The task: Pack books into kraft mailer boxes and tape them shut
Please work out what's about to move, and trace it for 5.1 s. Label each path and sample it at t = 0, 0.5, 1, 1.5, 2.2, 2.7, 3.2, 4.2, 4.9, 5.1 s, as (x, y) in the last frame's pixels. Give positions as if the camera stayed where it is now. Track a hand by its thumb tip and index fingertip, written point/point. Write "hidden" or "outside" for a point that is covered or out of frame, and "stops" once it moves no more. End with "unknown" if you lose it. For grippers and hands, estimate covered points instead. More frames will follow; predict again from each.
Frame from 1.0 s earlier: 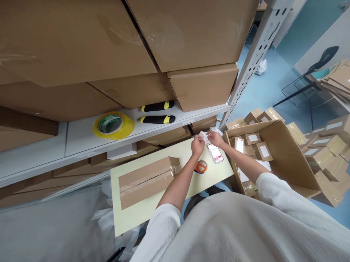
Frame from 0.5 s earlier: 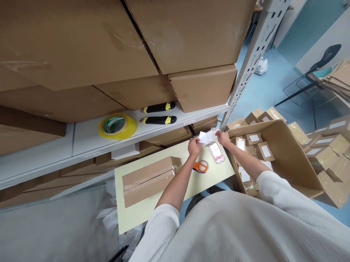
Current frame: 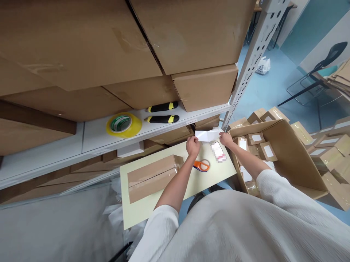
white shipping label: (202, 136) (201, 136) (206, 142) (200, 136) (178, 157) (170, 174) stops
white label backing paper: (215, 134) (216, 135) (220, 145) stops
left hand: (131, 142)/(135, 142) (130, 142)/(133, 141) (133, 142)/(136, 140) (124, 146)/(127, 143) (86, 170)/(88, 167) (77, 181)/(70, 173) (83, 180)/(80, 173) (85, 183)/(90, 175) (96, 188)/(95, 173) (97, 188)/(92, 173)
right hand: (157, 138)/(155, 136) (156, 141)/(155, 139) (148, 150)/(146, 142) (143, 144)/(143, 144) (112, 159)/(115, 157) (101, 173)/(104, 167) (108, 171)/(107, 167) (106, 171)/(107, 169) (93, 189)/(97, 171) (94, 187)/(99, 168)

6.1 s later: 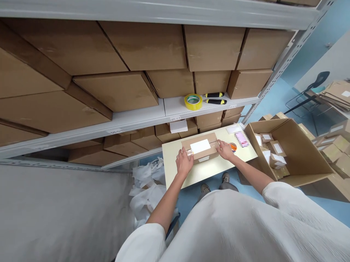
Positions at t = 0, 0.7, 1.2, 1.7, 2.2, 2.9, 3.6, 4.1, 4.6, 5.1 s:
long taped kraft box: (201, 148) (228, 147) (301, 174) outside outside (289, 168) stops
white shipping label: (200, 146) (231, 144) (307, 169) outside outside (289, 171) (289, 171) (289, 171) (289, 171) hidden
orange and blue tape dispenser: (232, 147) (232, 147) (232, 147) (232, 147) (232, 147) (232, 147) (232, 147) (222, 147) (199, 132) (168, 99)
left hand: (129, 156)/(122, 148) (146, 140)/(142, 130) (192, 142)/(191, 133) (221, 160)/(221, 151) (223, 174)/(222, 165) unknown
right hand: (152, 148)/(153, 141) (175, 140)/(175, 134) (220, 148)/(221, 144) (250, 163)/(249, 158) (244, 168)/(243, 161) (215, 160)/(210, 156) (176, 150)/(173, 148) (165, 153)/(164, 152) (146, 140)/(143, 138) (114, 114)/(113, 111)

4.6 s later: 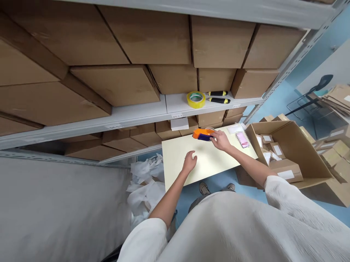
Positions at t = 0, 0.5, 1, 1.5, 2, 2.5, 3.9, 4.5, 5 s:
orange and blue tape dispenser: (203, 135) (174, 100) (173, 95) (178, 90) stops
small pink book: hidden hidden hidden hidden hidden hidden (35, 241) outside outside
left hand: (132, 157)/(133, 153) (121, 160)/(121, 155) (117, 162)/(118, 157) (117, 160)/(117, 156) (121, 160)/(119, 154) (128, 168)/(125, 162) outside outside outside
right hand: (147, 139)/(145, 137) (115, 111)/(114, 109) (115, 108)/(114, 106) (120, 118)/(115, 113) (139, 145)/(135, 145) (144, 152)/(140, 153) outside outside outside

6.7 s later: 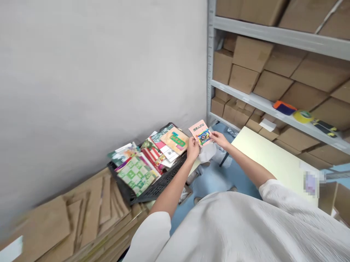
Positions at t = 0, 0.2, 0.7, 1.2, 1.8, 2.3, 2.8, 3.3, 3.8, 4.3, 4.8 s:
small pink book: (201, 134) (225, 145) (252, 170) (249, 175) (239, 169) (238, 167) (237, 165) (231, 162) (234, 166) (236, 164) (231, 164)
left hand: (135, 139)/(134, 138) (155, 140)/(155, 139) (177, 150)/(178, 147) (178, 148)/(179, 148) (177, 145)/(177, 144) (176, 145)/(177, 142) (178, 146)/(177, 141) (174, 140)/(175, 140) (175, 144)/(175, 141) (181, 143)/(179, 143) (172, 142)/(173, 140)
right hand: (144, 137)/(145, 138) (165, 139)/(166, 142) (186, 153)/(187, 153) (185, 153)/(186, 153) (183, 151)/(182, 149) (183, 147)/(183, 147) (183, 144)/(183, 145) (189, 142)/(186, 143) (183, 146)/(182, 146) (185, 141)/(182, 141) (181, 146)/(180, 146)

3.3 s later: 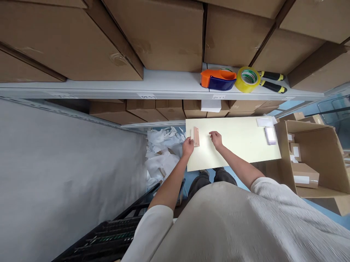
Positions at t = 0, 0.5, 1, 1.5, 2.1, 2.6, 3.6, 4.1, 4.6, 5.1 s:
small pink book: (195, 137) (197, 138) (200, 136) (195, 138) (194, 134) (193, 129) (229, 146) stops
black and yellow utility knife: (273, 87) (273, 87) (273, 87) (273, 87) (273, 87) (273, 87) (305, 107) (301, 106) (268, 147) (258, 144)
left hand: (130, 142)/(132, 141) (134, 145)/(132, 140) (140, 143)/(138, 141) (129, 146)/(129, 141) (134, 153)/(134, 144) (135, 147)/(132, 138) (141, 155)/(140, 148) (149, 158)/(148, 153) (152, 161)/(151, 157) (148, 166)/(147, 162)
right hand: (147, 135)/(144, 136) (144, 143)/(142, 141) (143, 137)/(140, 139) (142, 145)/(141, 144) (139, 147)/(137, 145) (146, 147)/(143, 145) (203, 100)/(202, 95) (203, 97)/(203, 94) (193, 141)/(193, 140) (192, 142)/(192, 140)

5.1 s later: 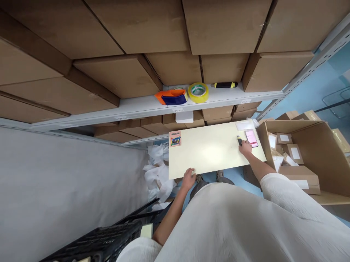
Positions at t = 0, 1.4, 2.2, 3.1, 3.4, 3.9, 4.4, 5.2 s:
orange and blue tape dispenser: (172, 97) (199, 141) (242, 156) (240, 166) (240, 166) (240, 166) (240, 166) hidden
black and yellow utility knife: (240, 141) (250, 163) (250, 163) (250, 163) (250, 163) (250, 163) (250, 163) hidden
left hand: (131, 174)/(131, 170) (126, 167)/(128, 163) (134, 171)/(136, 167) (128, 180)/(129, 174) (118, 200)/(118, 192) (104, 226)/(103, 216) (107, 211)/(104, 205) (104, 191)/(103, 189)
right hand: (176, 147)/(176, 145) (140, 134)/(138, 130) (168, 150)/(168, 148) (152, 152)/(152, 150) (137, 172)/(137, 169) (117, 190)/(117, 187) (109, 190)/(109, 189) (102, 174)/(103, 173)

